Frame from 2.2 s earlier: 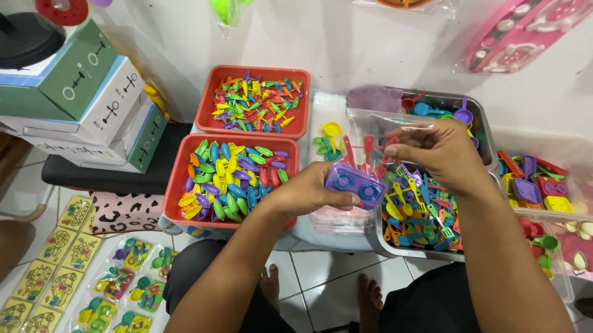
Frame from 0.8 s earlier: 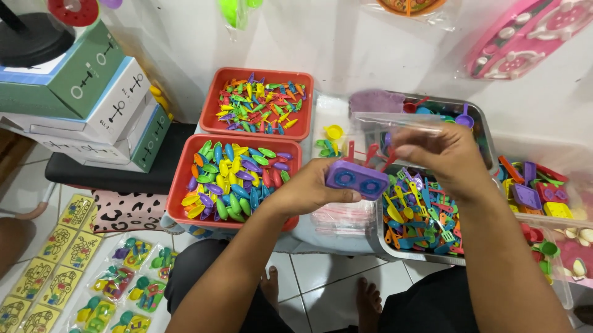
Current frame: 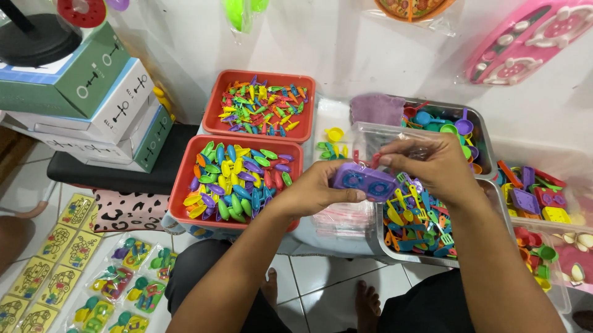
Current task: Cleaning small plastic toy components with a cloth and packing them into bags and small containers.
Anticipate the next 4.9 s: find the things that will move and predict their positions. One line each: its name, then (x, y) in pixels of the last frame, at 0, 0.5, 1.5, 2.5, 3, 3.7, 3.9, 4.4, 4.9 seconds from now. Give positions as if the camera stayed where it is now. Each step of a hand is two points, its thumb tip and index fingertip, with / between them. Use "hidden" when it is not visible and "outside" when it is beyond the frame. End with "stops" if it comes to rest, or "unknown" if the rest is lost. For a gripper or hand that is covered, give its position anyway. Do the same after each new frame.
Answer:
clear plastic zip bag: (382, 155) (380, 152) (382, 146) (338, 172) (337, 188) (338, 182) (335, 186) (332, 189) (337, 183)
purple toy stove: (366, 181) (366, 178) (362, 176) (340, 228) stops
small red toy utensils: (374, 160) (372, 156) (370, 157) (343, 212) (339, 210) (336, 209) stops
pair of yellow toy vegetables: (339, 151) (339, 151) hidden hidden hidden hidden hidden hidden (374, 121)
left hand: (361, 200)/(365, 178) (360, 195)/(365, 169) (359, 193)/(361, 174) (337, 148)/(346, 126) (344, 157)/(349, 148) (331, 140)/(336, 127) (332, 140)/(337, 126) (334, 141)/(338, 128) (329, 142)/(334, 128)
right hand: (382, 163)/(383, 152) (382, 162)/(382, 152) (392, 164)/(393, 152) (358, 196)/(354, 194) (353, 198)/(342, 178) (370, 150)/(360, 139) (352, 171)/(354, 160) (337, 155)/(350, 156) (387, 124)/(387, 117)

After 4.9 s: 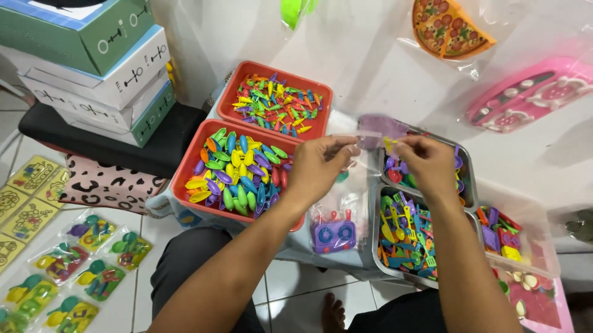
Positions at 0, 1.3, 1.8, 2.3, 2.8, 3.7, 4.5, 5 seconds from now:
clear plastic zip bag: (343, 192) (365, 203) (345, 206) (357, 208) (361, 212) (373, 214) (386, 206) (399, 192)
purple toy stove: (334, 236) (359, 238) (328, 253) (338, 253) (341, 256) (350, 254) (357, 251) (366, 234)
small red toy utensils: (334, 216) (362, 222) (336, 242) (343, 243) (348, 245) (357, 244) (364, 243) hidden
pair of yellow toy vegetables: (389, 143) (366, 229) (359, 235) (401, 185) (420, 183) (393, 192) (396, 194) (389, 194)
left hand: (351, 153)/(358, 140) (376, 171)/(380, 159) (367, 177)/(369, 166) (375, 201)/(378, 186) (375, 200)/(377, 195) (384, 207)/(383, 206) (371, 230)/(377, 226) (375, 219)/(382, 215)
right hand: (398, 149)/(398, 143) (372, 231)/(365, 225) (364, 238)/(359, 235) (409, 190)/(410, 180) (424, 193)/(435, 183) (405, 194)/(404, 187) (410, 195)/(435, 152) (422, 194)/(428, 151)

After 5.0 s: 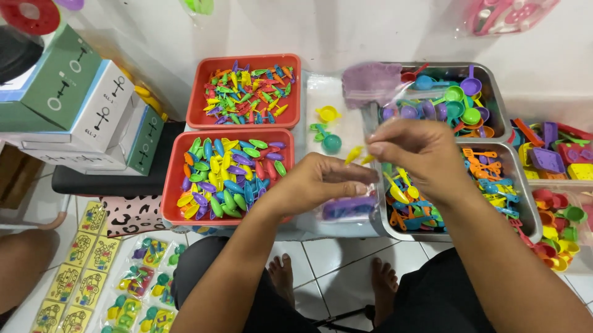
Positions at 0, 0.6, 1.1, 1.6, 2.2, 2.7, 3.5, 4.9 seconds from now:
clear plastic zip bag: (375, 148) (386, 105) (383, 129) (378, 137) (383, 138) (387, 136) (367, 117) (318, 165)
purple toy stove: (349, 207) (354, 201) (362, 194) (359, 184) (359, 183) (365, 184) (358, 163) (318, 198)
pair of yellow toy vegetables: (359, 156) (364, 155) (362, 152) (349, 161) (356, 158) (361, 160) (349, 154) (314, 207)
left hand: (359, 187)/(370, 179) (360, 180)/(371, 170) (356, 192)/(368, 171) (356, 189)/(364, 168) (351, 190)/(359, 171) (357, 191)/(366, 169) (354, 172)/(357, 158) (327, 111)/(328, 92)
right hand: (394, 145)/(395, 87) (380, 146)/(379, 134) (375, 158)/(369, 145) (376, 164)/(370, 147) (374, 158)/(370, 151) (375, 149)/(374, 155) (366, 149)/(364, 129) (325, 121)/(322, 122)

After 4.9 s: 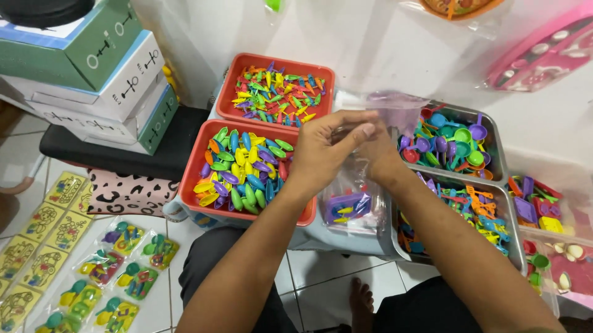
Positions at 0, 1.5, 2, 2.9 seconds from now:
clear plastic zip bag: (354, 176) (391, 175) (384, 172) (448, 138)
purple toy stove: (348, 206) (372, 204) (365, 204) (386, 206)
pair of yellow toy vegetables: (344, 215) (366, 211) (357, 211) hidden
pair of green toy vegetables: hidden (428, 156) (410, 160) (469, 146)
left hand: (373, 128)/(378, 112) (402, 166)/(406, 150) (401, 152)/(406, 134) (387, 218)/(396, 197)
right hand: (348, 138)/(342, 138) (442, 159)/(451, 149) (390, 181)/(385, 173) (495, 137)/(471, 137)

